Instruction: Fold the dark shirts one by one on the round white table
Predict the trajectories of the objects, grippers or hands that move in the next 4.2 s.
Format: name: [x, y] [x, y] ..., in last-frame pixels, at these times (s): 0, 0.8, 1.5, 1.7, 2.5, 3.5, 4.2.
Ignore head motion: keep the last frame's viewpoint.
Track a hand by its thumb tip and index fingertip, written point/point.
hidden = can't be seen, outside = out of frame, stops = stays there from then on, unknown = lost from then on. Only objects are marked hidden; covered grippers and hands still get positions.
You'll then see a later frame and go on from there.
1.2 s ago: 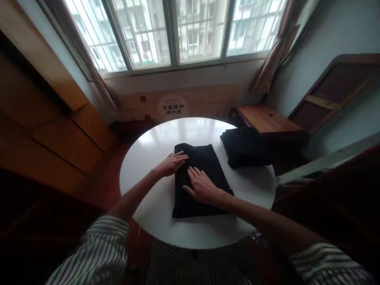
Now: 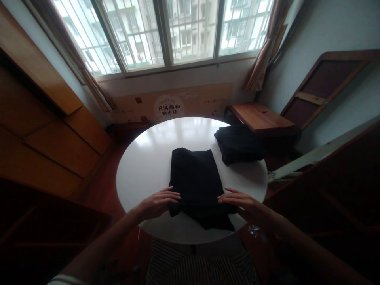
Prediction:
black shirt: [197, 186] [195, 184] [195, 171] [195, 170] [194, 167] [193, 170] [215, 152]
left hand: [171, 207]/[178, 207] [163, 186]/[165, 194] [176, 153]/[179, 158] [183, 164]/[179, 159] [177, 160]/[176, 162] [183, 160]/[178, 157] [193, 147]/[195, 129]
right hand: [233, 207]/[221, 203] [223, 215]/[217, 192] [208, 168]/[207, 166] [208, 164]/[213, 170] [210, 156]/[210, 160] [194, 164]/[199, 156] [233, 153]/[236, 138]

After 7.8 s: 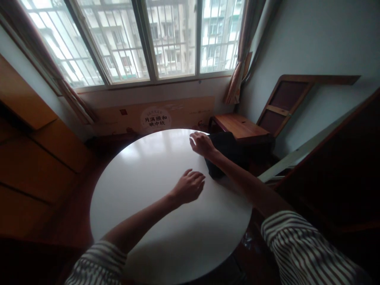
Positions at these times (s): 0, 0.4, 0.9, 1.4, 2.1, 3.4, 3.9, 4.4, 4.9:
black shirt: [223, 149] [223, 149] [223, 149] [223, 149] [223, 149] [223, 149] [223, 149] [223, 149] [204, 145]
left hand: [203, 182]/[206, 179] [167, 173]/[170, 174] [174, 192]/[172, 170] [172, 191]/[170, 169] [173, 192]/[171, 169] [174, 193]/[170, 169] [173, 189]/[171, 173] [164, 174]/[157, 184] [161, 171]/[156, 181]
right hand: [191, 140]/[191, 140] [187, 175]/[186, 176] [183, 194]/[181, 168] unknown

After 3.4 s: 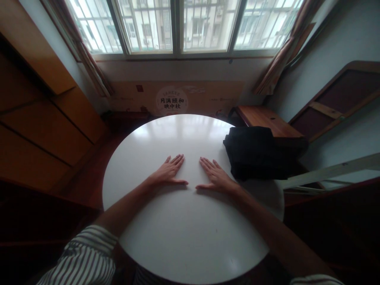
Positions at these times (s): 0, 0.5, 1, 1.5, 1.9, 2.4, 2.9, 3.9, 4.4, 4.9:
black shirt: [252, 149] [252, 149] [252, 149] [240, 139] [180, 186] [183, 190] [170, 178] [143, 152] [132, 191] [132, 191]
black shirt: hidden hidden hidden hidden [257, 158] [257, 158] [257, 158] [253, 156] [192, 183] [184, 181]
left hand: [187, 185]/[186, 159] [187, 180]/[186, 163] [180, 163]/[170, 172] [177, 159]/[170, 169] [157, 155]/[158, 164] [182, 188]/[187, 185] unknown
right hand: [197, 189]/[198, 160] [196, 188]/[197, 164] [249, 149]/[262, 149] [253, 126]/[249, 121] [201, 167]/[205, 177] [206, 169]/[209, 179] [208, 167]/[211, 178] [245, 149]/[237, 147] [215, 162]/[214, 176] [231, 161]/[233, 176]

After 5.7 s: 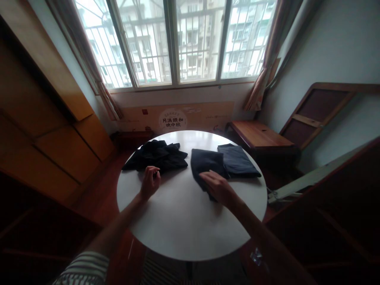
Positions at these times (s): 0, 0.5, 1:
navy blue shirt: [208, 166] [188, 192] hidden
left hand: [158, 173]/[159, 170] [199, 200]/[201, 195] unknown
right hand: [205, 181]/[200, 177] [213, 177]/[214, 188] [217, 175]/[218, 186]

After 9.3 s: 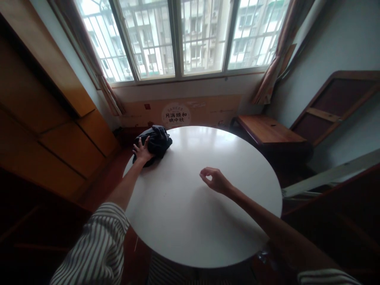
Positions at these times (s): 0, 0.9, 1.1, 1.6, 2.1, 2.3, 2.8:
left hand: [157, 155]/[149, 139] [188, 190]/[188, 169] [188, 194]/[188, 169] [188, 193]/[188, 169] [188, 193]/[186, 168] [188, 193]/[186, 169] [186, 180]/[184, 180]
right hand: [200, 174]/[200, 177] [205, 193]/[203, 169] [205, 196]/[204, 168] [205, 196]/[204, 169] [204, 196]/[204, 169] [204, 196]/[204, 168] [205, 183]/[204, 178]

